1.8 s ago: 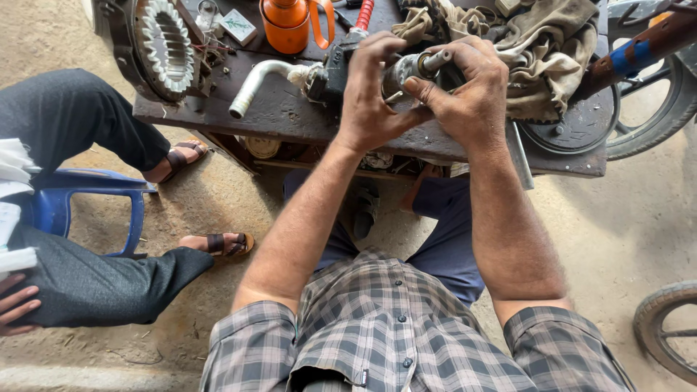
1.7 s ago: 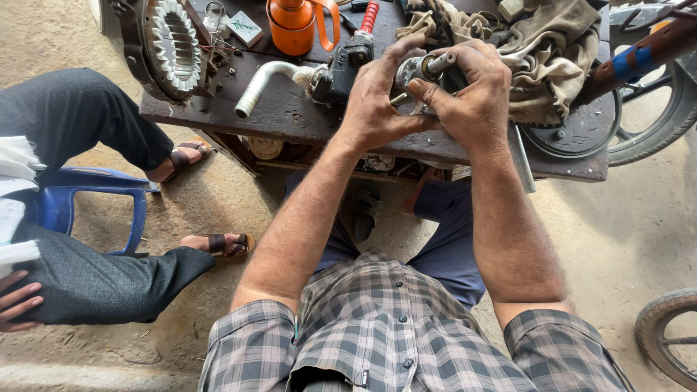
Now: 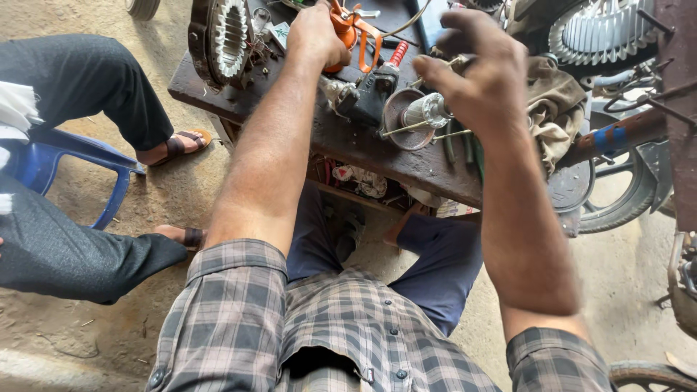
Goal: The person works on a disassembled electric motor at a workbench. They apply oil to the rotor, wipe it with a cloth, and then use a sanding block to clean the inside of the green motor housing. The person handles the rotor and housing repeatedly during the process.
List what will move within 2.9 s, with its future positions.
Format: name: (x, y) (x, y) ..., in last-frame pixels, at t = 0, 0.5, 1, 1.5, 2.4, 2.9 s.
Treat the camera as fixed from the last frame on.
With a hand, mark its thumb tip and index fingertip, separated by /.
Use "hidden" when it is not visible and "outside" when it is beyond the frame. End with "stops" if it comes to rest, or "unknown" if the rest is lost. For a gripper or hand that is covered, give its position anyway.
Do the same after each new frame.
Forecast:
orange oil can body: (340, 41) (378, 11) (387, 16) (389, 44) (448, 136) (543, 84)
oil can pump cap with orange handle: (365, 33) (432, 41) (537, 54) (524, 141) (537, 129) hidden
left hand: (348, 61)/(330, 11) (386, 40)/(364, 7) (389, 45)/outside (381, 79)/(374, 14) (437, 192)/(433, 102) (310, 115)/(283, 87)

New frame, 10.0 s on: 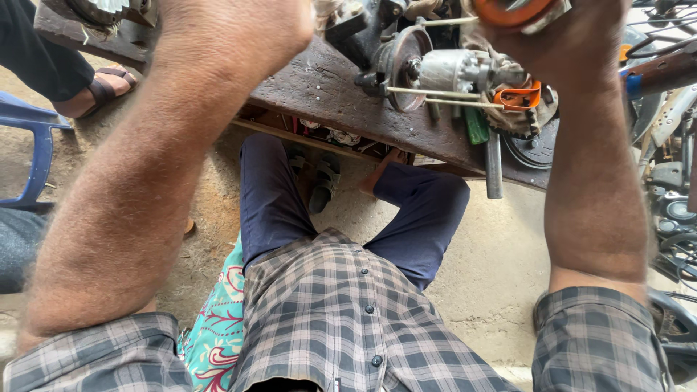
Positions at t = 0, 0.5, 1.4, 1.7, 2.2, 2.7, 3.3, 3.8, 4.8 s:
orange oil can body: (546, 30) (625, 30) outside hidden hidden hidden hidden hidden hidden
motor rotor assembly with black pump head and white pipe: hidden (406, 56) (393, 62) (397, 65) (414, 63) (410, 50) (411, 55) (419, 56) (412, 54)

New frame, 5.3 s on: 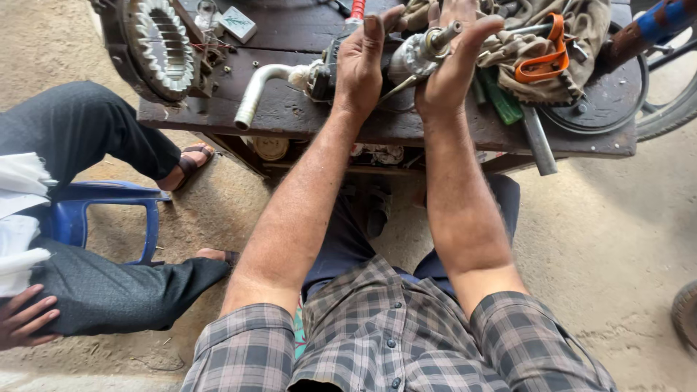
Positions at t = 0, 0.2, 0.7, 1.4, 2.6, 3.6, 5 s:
right hand: (505, 36)/outside (422, 232)/(412, 133) (466, 140)/(447, 76) (448, 209)/(447, 117) (480, 162)/(454, 80) (510, 50)/outside (420, 128)/(422, 72)

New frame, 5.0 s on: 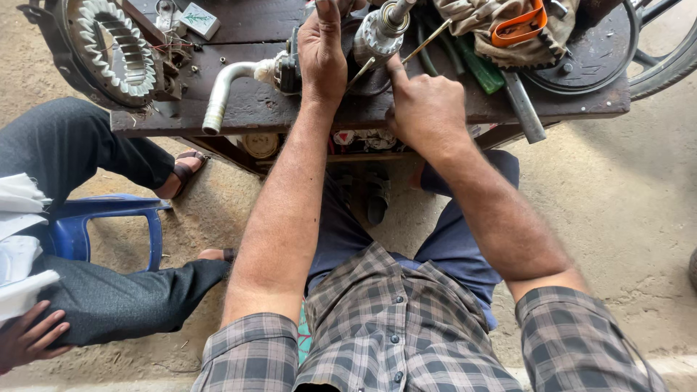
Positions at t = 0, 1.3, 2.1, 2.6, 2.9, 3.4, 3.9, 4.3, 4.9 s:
left hand: (322, 13)/(362, 5) (325, 17)/(354, 8) (328, 15)/(358, 15) (330, 7)/(356, 10) (324, 8)/outside (324, 7)/outside stops
right hand: (399, 111)/(394, 52) (400, 104)/(396, 42) (385, 108)/(366, 59) (402, 115)/(397, 55) (386, 120)/(373, 68) (411, 94)/(428, 40) (452, 128)/(423, 41) (461, 7)/outside (427, 163)/(421, 58)

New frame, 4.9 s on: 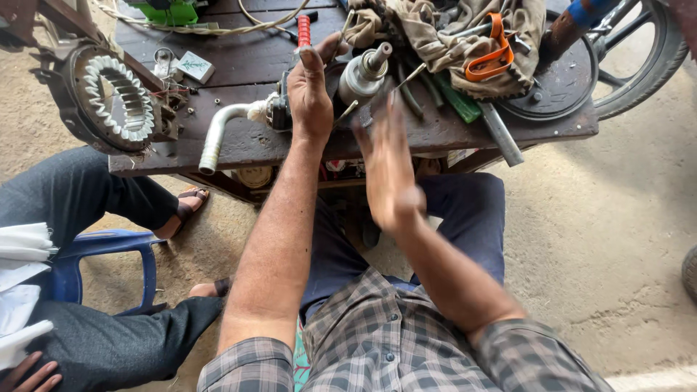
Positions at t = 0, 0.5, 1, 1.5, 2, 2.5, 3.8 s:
motor rotor assembly with black pump head and white pipe: (360, 79) (345, 78) (343, 82) (351, 80) (346, 81) stops
beige cloth rag: (468, 41) (459, 30) (417, 30) (432, 71) (433, 71) (445, 67) (425, 74)
left hand: (305, 57)/(339, 36) (295, 64)/(323, 51) (283, 50)/(319, 41) (300, 52)/(333, 46) (287, 61)/(331, 43) (290, 62)/(333, 46) (287, 67)/(333, 49)
right hand: (410, 194)/(400, 98) (409, 26)/(408, 26) (394, 54)/(400, 22) (416, 114)/(419, 102) (386, 145)/(381, 119) (378, 119)/(383, 108) (380, 137)/(378, 117)

